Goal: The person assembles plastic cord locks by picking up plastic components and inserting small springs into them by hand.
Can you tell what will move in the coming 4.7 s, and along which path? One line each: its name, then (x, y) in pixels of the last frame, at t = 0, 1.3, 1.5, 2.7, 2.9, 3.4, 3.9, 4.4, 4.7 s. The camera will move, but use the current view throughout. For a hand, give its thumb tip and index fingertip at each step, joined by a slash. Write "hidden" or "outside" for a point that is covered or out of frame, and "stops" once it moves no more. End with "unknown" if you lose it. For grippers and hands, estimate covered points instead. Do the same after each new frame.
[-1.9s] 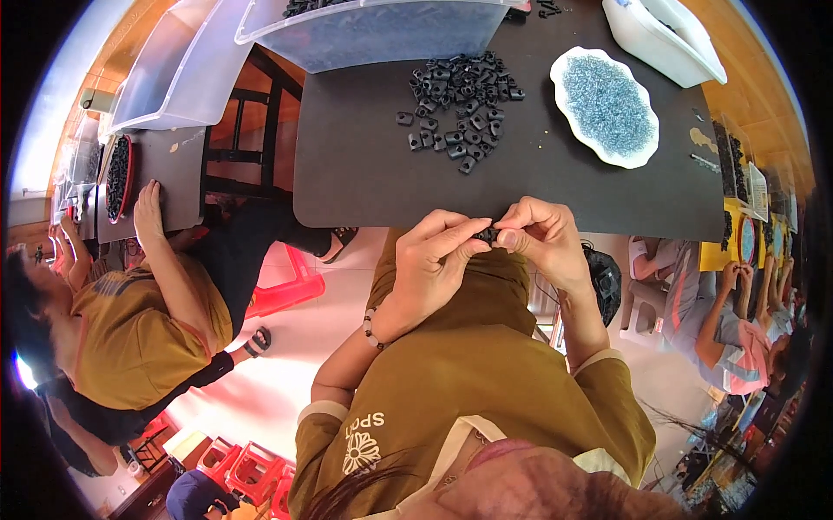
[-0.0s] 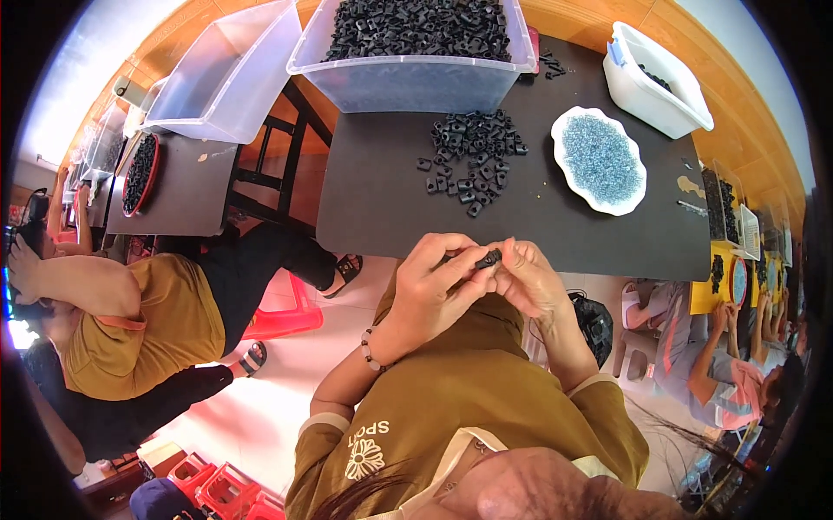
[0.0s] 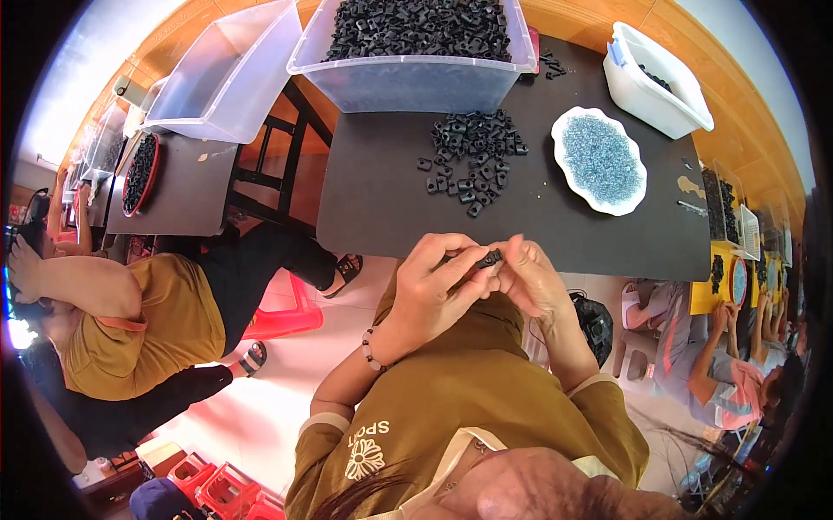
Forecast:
black plastic cord lock body: hidden hidden hidden (468, 234) (464, 236) (448, 242) stops
left hand: (481, 273)/(483, 250) (484, 243)/(489, 228) (478, 239)/(484, 225) (464, 241)/(473, 225) (458, 239)/(470, 227) (439, 236)/(455, 223) (452, 249)/(456, 229) (449, 246)/(453, 225) (445, 245)/(452, 227)
right hand: (517, 241)/(479, 257) (527, 153)/(531, 149) (508, 170)/(505, 161) (478, 242)/(478, 229) (472, 252)/(474, 236) (609, 173)/(611, 165) (605, 154)/(600, 146) (595, 169)/(592, 156) (590, 171)/(587, 160)

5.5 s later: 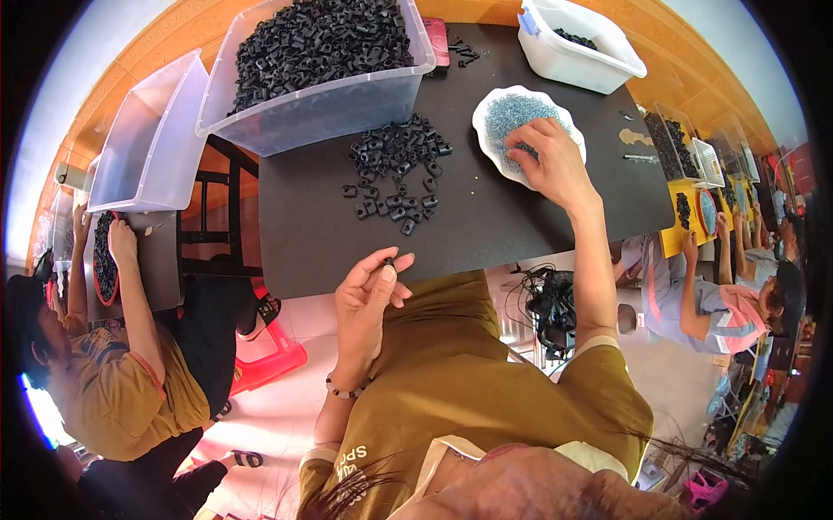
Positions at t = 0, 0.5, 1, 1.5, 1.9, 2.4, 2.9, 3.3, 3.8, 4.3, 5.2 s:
black plastic cord lock body: (388, 261) (391, 263) (389, 262) (392, 263) (393, 262) (396, 256) (494, 125) hidden hidden hidden (427, 261)
small metal spring: hidden hidden hidden hidden hidden (542, 116) (543, 119) (536, 122) (535, 131) (543, 128) (436, 256)
left hand: (389, 268)/(394, 249) (392, 271)/(396, 251) (390, 270)/(395, 250) (393, 270)/(400, 253) (395, 270)/(402, 253) (403, 259)/(413, 252) (513, 127)/(513, 130) (533, 116)/(527, 136) (538, 124)/(525, 144) (519, 121)/(520, 138) (434, 272)/(418, 231)
right hand: (518, 153)/(515, 143) (539, 126)/(535, 119) (548, 125)/(550, 123) (542, 135)/(544, 130) (534, 133)/(533, 122) (547, 116)/(540, 114) (549, 117)/(535, 116) (538, 127)/(535, 116) (535, 142)/(534, 124) (543, 132)/(548, 115) (447, 253)/(452, 247)

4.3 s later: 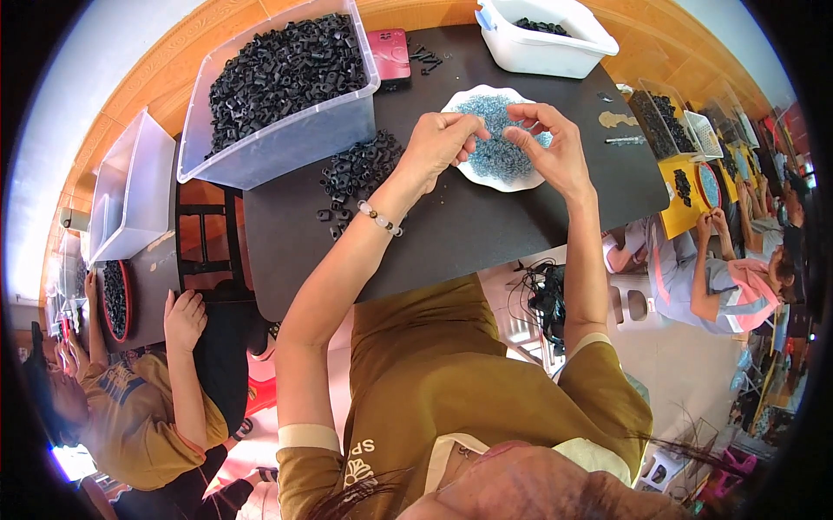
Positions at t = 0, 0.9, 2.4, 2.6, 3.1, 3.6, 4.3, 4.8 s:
black plastic cord lock body: hidden (399, 276) (380, 292) (376, 295) (383, 290) (383, 292) (396, 301) (401, 305)
small metal spring: (508, 126) (405, 272) (382, 290) (378, 293) hidden hidden hidden hidden
black plastic cord lock plunger: hidden hidden (402, 225) (399, 225) (400, 242) (398, 239) (404, 298) (409, 303)
left hand: (481, 123)/(485, 140) (407, 286)/(388, 248) (388, 302)/(380, 278) (385, 303)/(377, 279) (392, 298)/(384, 275) (393, 301)/(384, 278) (400, 310)/(393, 289) (404, 312)/(398, 293)
right hand: (508, 131)/(511, 111) (415, 267)/(420, 261) (412, 229)/(416, 221) (407, 225)/(410, 218) (414, 226)/(415, 221) (410, 240)/(404, 228) (408, 305)/(412, 295) (411, 306)/(416, 298)

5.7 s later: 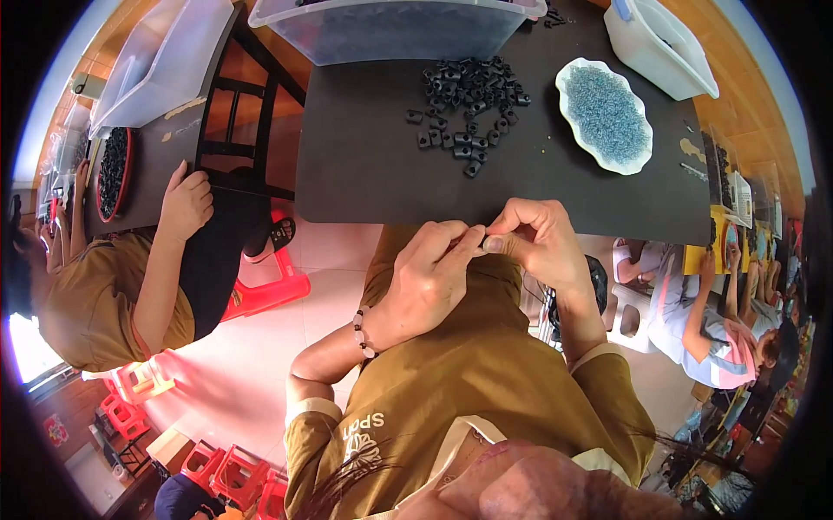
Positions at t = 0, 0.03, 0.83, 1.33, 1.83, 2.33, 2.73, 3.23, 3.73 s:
black plastic cord lock body: (480, 243) (480, 242) (491, 242) (487, 239) (487, 223) hidden hidden hidden hidden
black plastic cord lock plunger: hidden hidden (501, 242) (496, 239) (497, 219) hidden hidden hidden hidden
left hand: (460, 252)/(480, 229) (459, 252)/(479, 228) (482, 249)/(498, 222) (483, 252)/(490, 228) (487, 240)/(488, 206) (485, 224)/(481, 203) (464, 209)/(467, 205) (464, 207)/(469, 201) (468, 200)/(474, 192)
right hand: (485, 241)/(495, 241) (483, 240)/(494, 240) (511, 241)/(474, 235) (512, 241)/(474, 239) (521, 209)/(498, 209) (603, 92)/(597, 94) (603, 48)/(601, 40) (528, 110)/(530, 102) (531, 119)/(529, 109)

